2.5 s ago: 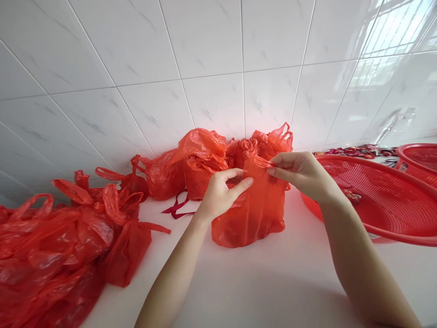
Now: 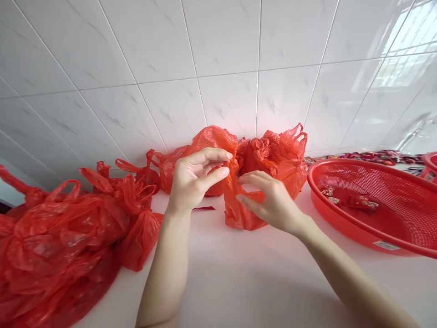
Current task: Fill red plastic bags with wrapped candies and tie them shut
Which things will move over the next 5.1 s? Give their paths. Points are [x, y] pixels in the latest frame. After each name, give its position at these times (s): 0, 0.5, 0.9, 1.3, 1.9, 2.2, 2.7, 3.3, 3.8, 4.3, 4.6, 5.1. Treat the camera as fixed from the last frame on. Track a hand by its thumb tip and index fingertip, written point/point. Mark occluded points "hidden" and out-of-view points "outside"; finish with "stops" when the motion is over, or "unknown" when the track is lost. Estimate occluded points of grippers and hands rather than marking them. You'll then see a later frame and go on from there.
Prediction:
left hand: [230, 170]/[229, 159] [239, 182]/[240, 173] [240, 182]/[237, 172] [238, 184]/[228, 189] [239, 180]/[234, 183] [239, 182]/[237, 187] [231, 178]/[226, 181] [234, 181]/[234, 181] [241, 179]/[240, 177] [245, 178]/[243, 178] [243, 179]/[243, 178] [240, 189]/[239, 189]
right hand: [240, 196]/[236, 189] [247, 184]/[245, 187] [248, 185]/[244, 188] [249, 184]/[246, 187] [248, 187]/[247, 187] [240, 186]/[242, 190] [244, 180]/[250, 183] [246, 178]/[250, 182] [247, 181]/[251, 182] [246, 185]/[250, 183] [252, 176]/[255, 179] [252, 174]/[253, 162]

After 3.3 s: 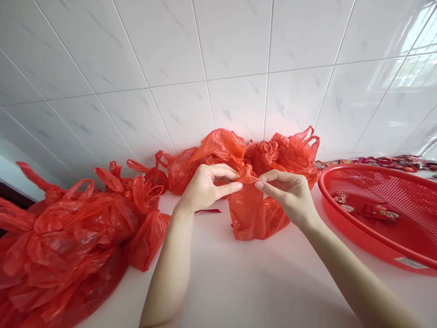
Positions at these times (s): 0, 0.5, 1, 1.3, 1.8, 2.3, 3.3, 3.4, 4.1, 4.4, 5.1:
red plastic bag with candies: [258, 213] [258, 214] [260, 217] [262, 216] [262, 215] [259, 214] [261, 212] [260, 212] [261, 211] [262, 210] [262, 226]
left hand: [243, 185]/[242, 185] [250, 183]/[249, 181] [254, 183]/[252, 183] [253, 184]/[252, 183] [249, 194]/[247, 194] [237, 187]/[236, 178] [236, 196]/[234, 194] [233, 195]/[232, 196] [235, 169]/[235, 168] [228, 164]/[229, 161] [234, 165]/[240, 165]
right hand: [256, 183]/[259, 187] [256, 186]/[260, 187] [255, 190]/[259, 189] [262, 181]/[265, 184] [262, 179]/[262, 167] [253, 186]/[256, 194] [253, 184]/[255, 187] [254, 184]/[255, 187] [298, 171]/[304, 143] [301, 173]/[301, 172] [291, 162]/[294, 174]

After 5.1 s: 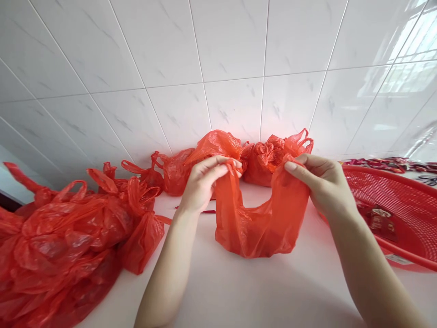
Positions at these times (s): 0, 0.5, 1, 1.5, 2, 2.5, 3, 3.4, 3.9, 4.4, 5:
red plastic bag with candies: [258, 226] [258, 229] [251, 227] [253, 208] [250, 213] [258, 222] [257, 226] [258, 224] [244, 223] [245, 214] [240, 204]
left hand: [230, 166]/[236, 167] [258, 179]/[268, 178] [237, 165]/[243, 167] [203, 151]/[204, 156] [213, 155]/[215, 160] [249, 173]/[254, 180] [242, 183]/[246, 194] [248, 181]/[248, 199] [244, 168]/[250, 184] [234, 177]/[233, 167] [224, 171]/[222, 167]
right hand: [286, 163]/[289, 175] [267, 181]/[268, 185] [262, 182]/[252, 190] [278, 160]/[283, 175] [267, 164]/[272, 178] [249, 187]/[260, 203] [251, 202]/[251, 207] [257, 198]/[248, 194] [258, 187]/[251, 188] [270, 194]/[269, 201] [282, 195]/[287, 200]

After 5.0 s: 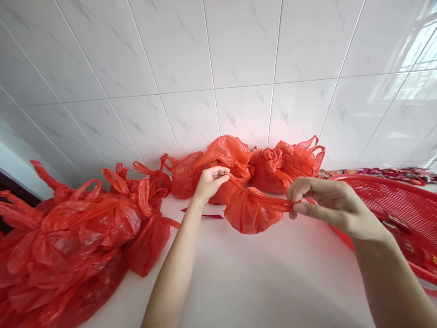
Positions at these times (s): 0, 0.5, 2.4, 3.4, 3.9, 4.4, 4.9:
red plastic bag with candies: [251, 210] [270, 250] [170, 204] [179, 202] stops
empty red plastic bag: hidden hidden hidden [276, 159] [285, 153] [287, 142] [288, 157]
crumpled red plastic bag: hidden hidden hidden hidden hidden [282, 171] [275, 199]
left hand: [232, 176]/[230, 171] [283, 204]/[277, 208] [157, 168]/[158, 165] [200, 171]/[199, 175] [284, 156]/[290, 151] [275, 132]/[277, 139] [276, 140]/[269, 149]
right hand: [294, 204]/[300, 209] [270, 211]/[269, 184] [267, 199]/[261, 184] [291, 214]/[285, 202] [300, 210]/[293, 203] [304, 203]/[292, 188] [313, 199]/[301, 187]

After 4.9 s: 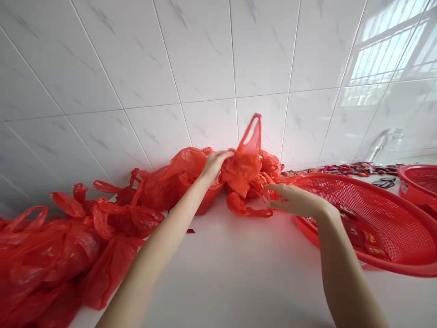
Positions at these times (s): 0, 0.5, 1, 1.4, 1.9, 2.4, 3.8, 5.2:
empty red plastic bag: [242, 166] [233, 285] [234, 286] [234, 286] [234, 286] [234, 286] [234, 286] [236, 206]
crumpled red plastic bag: [242, 205] [238, 221] [239, 223] [253, 158] [264, 158] [264, 158] [264, 158] hidden
crumpled red plastic bag: hidden [275, 199] [275, 199] [275, 199] [277, 199] [251, 158] [250, 172] hidden
left hand: [234, 151]/[229, 160] [243, 273]/[247, 254] [229, 229]/[233, 226] [242, 154]/[246, 153] [268, 194]/[277, 197] [243, 143]/[247, 141] [246, 221]/[249, 215] [199, 213]/[189, 229]
right hand: [268, 202]/[263, 191] [276, 198]/[272, 185] [279, 197]/[275, 183] [293, 189]/[286, 177] [299, 188]/[293, 173] [295, 189]/[286, 175] [285, 198]/[280, 185] [284, 182]/[271, 174]

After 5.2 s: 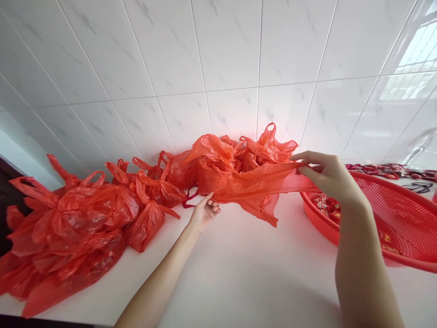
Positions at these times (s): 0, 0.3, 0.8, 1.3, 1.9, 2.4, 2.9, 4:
empty red plastic bag: [251, 187] [252, 192] [255, 201] [253, 222] [249, 239] [255, 245] [249, 235] [250, 204]
left hand: [216, 191]/[208, 203] [215, 197]/[213, 198] [226, 206]/[228, 205] [227, 205]/[226, 215] [226, 208]/[228, 210] [230, 213]/[230, 205] [218, 211]/[218, 201] [244, 223]/[251, 215]
right hand: [299, 169]/[287, 161] [296, 166]/[287, 160] [291, 168]/[287, 163] [286, 175]/[283, 168] [266, 192]/[262, 185] [257, 207]/[251, 194] [276, 222]/[262, 215] [263, 230]/[256, 229]

